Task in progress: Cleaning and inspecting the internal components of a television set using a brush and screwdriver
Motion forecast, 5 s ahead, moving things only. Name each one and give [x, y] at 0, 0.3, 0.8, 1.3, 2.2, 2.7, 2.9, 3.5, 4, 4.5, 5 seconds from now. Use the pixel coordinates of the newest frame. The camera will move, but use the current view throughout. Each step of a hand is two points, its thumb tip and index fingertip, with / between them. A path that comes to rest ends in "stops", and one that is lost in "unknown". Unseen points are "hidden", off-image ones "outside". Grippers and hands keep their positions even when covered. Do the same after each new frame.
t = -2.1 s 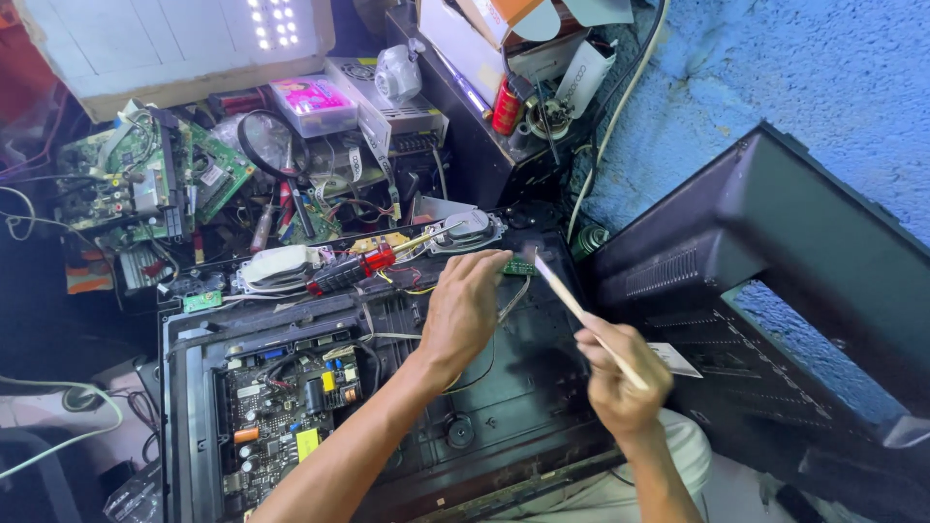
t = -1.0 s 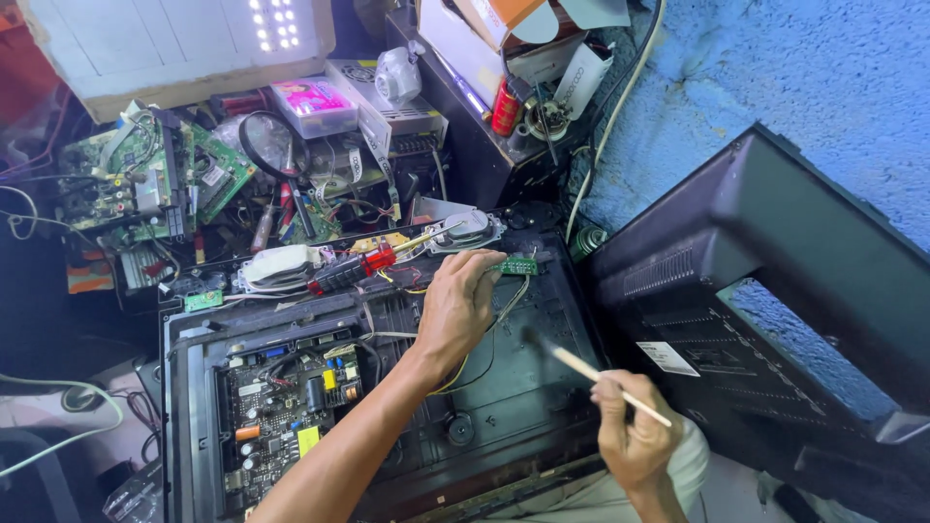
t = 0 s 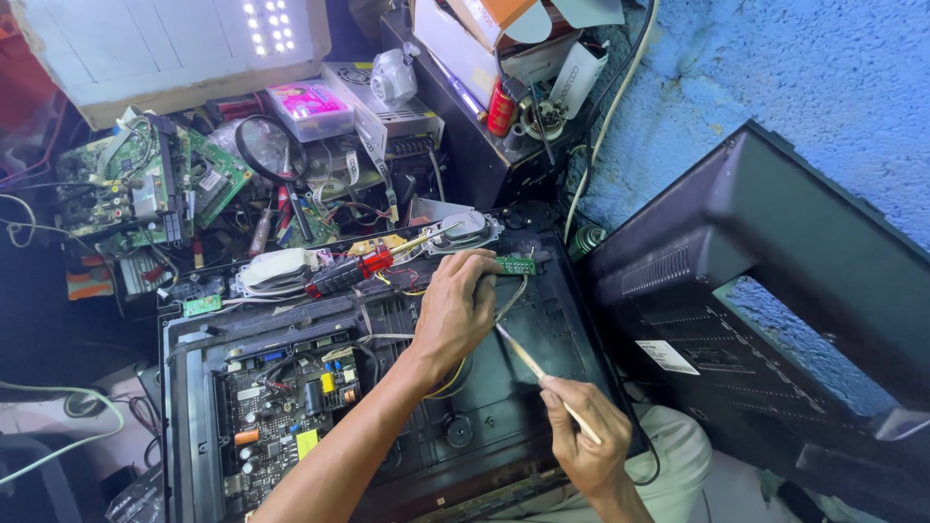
wooden-handled brush: [543, 378] [538, 382] [576, 361] [577, 371] [603, 355] [557, 421] [531, 403] [516, 380] [527, 387] [520, 385] [535, 384]
left hand: [488, 286]/[500, 272] [488, 283]/[499, 271] [489, 283]/[501, 271] [491, 282]/[500, 273] [492, 281]/[501, 273] [479, 269]/[494, 262] [472, 265]/[490, 259] [475, 268]/[489, 261] stops
right hand: [548, 394]/[543, 381] [540, 404]/[537, 394] [581, 374]/[579, 363] [582, 389]/[579, 375] [610, 377]/[604, 359] [569, 432]/[559, 423] [538, 418]/[526, 407] [531, 395]/[519, 378] [529, 404]/[519, 389] [518, 404]/[510, 387] [543, 392]/[529, 381]

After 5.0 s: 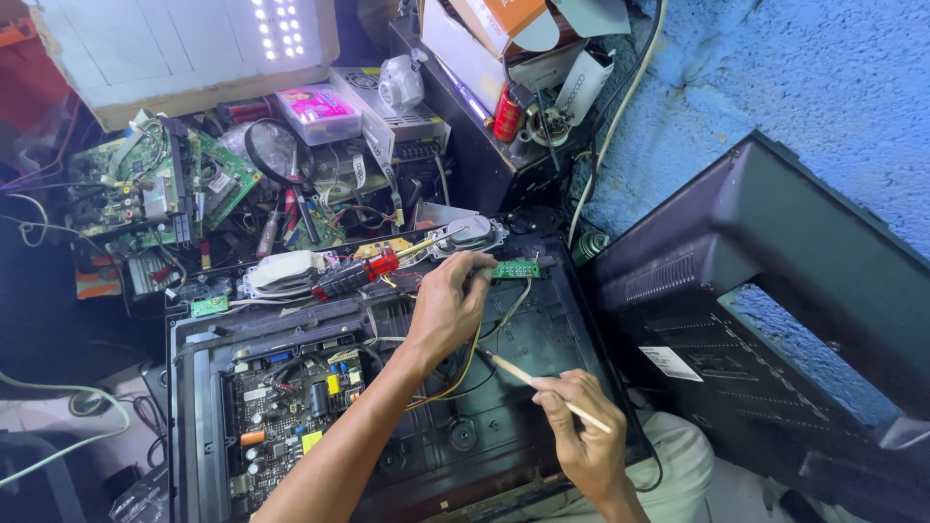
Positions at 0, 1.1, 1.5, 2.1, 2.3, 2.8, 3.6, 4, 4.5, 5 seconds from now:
wooden-handled brush: [541, 388] [555, 383] [555, 386] [538, 400] [542, 399] [538, 403] [532, 389] [564, 381] [587, 366] [604, 397]
right hand: [548, 396]/[534, 385] [576, 376]/[552, 377] [575, 382]/[553, 381] [562, 400]/[540, 396] [553, 399]/[537, 395] [552, 403]/[533, 399] [525, 402]/[523, 387] [566, 389]/[559, 376] [592, 377]/[587, 370] [614, 405]/[601, 395]

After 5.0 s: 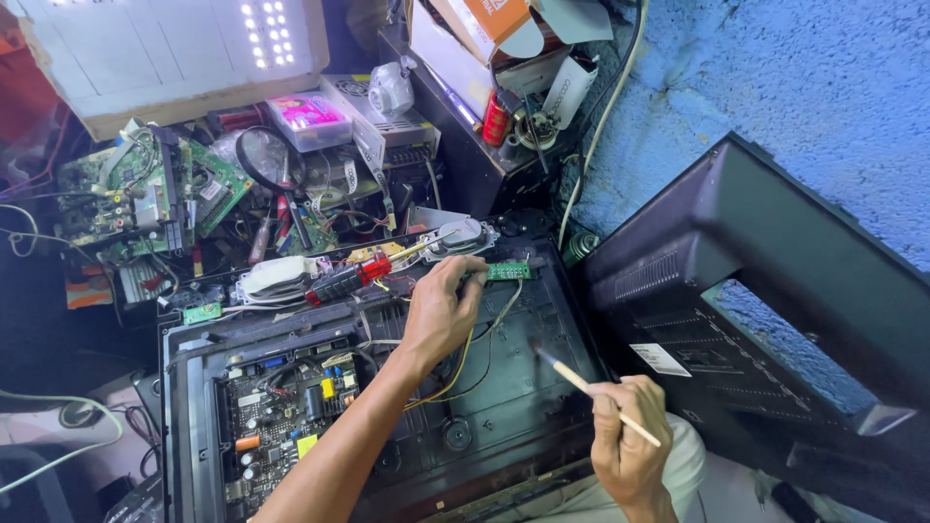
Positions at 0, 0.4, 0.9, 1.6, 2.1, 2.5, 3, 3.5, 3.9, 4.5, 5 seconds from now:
wooden-handled brush: [594, 394] [618, 406] [627, 387] [607, 384] [598, 363] [589, 362] [608, 359] [592, 371] [587, 348] [565, 323] [561, 340]
right hand: [604, 401]/[592, 391] [632, 409]/[617, 399] [627, 396]/[626, 385] [630, 368]/[612, 377] [600, 334]/[603, 352] [580, 346]/[588, 360] [609, 354]/[604, 361] [591, 372]/[588, 373] [569, 345]/[589, 353] [546, 323]/[564, 333] [545, 319]/[561, 329]

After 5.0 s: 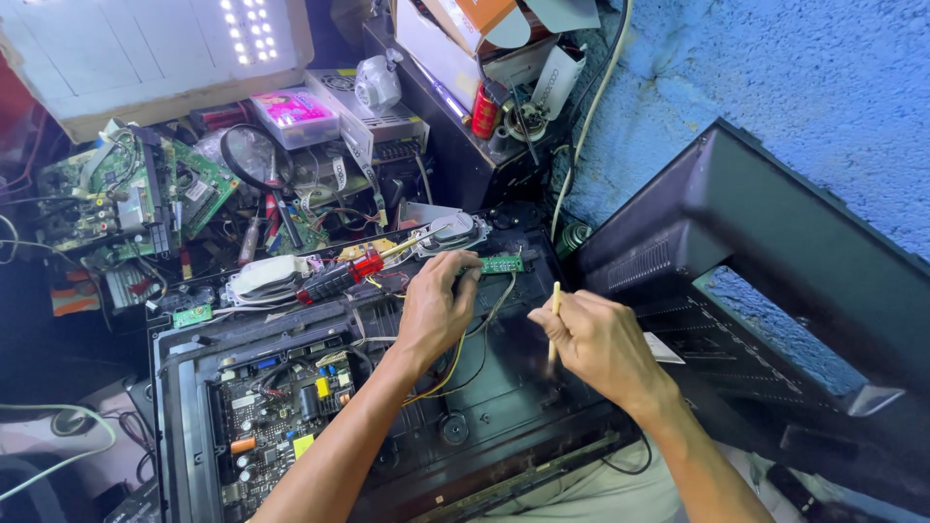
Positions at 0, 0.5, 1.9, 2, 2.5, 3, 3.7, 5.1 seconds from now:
wooden-handled brush: [554, 333] [585, 324] [600, 369] [599, 361] [603, 362] [612, 397] [540, 370] [511, 500]
right hand: [537, 311]/[553, 321] [567, 306]/[579, 323] [594, 378]/[592, 369] [588, 368]/[592, 358] [618, 351]/[601, 362] [627, 397]/[612, 399] [518, 356]/[530, 358] outside

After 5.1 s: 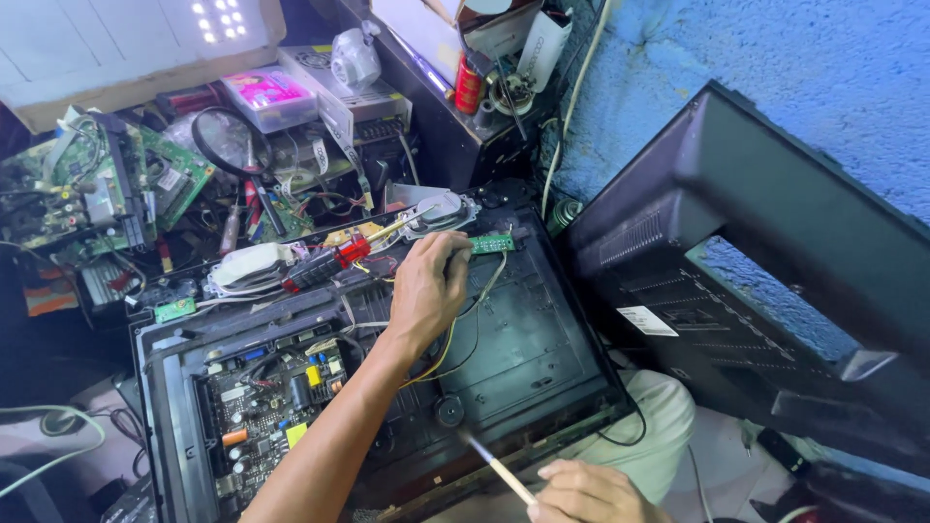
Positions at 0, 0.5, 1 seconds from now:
wooden-handled brush: [509, 478] [521, 478] [669, 420]
right hand: [535, 516]/[532, 511] [548, 520]/[548, 504] [669, 426]/[665, 421]

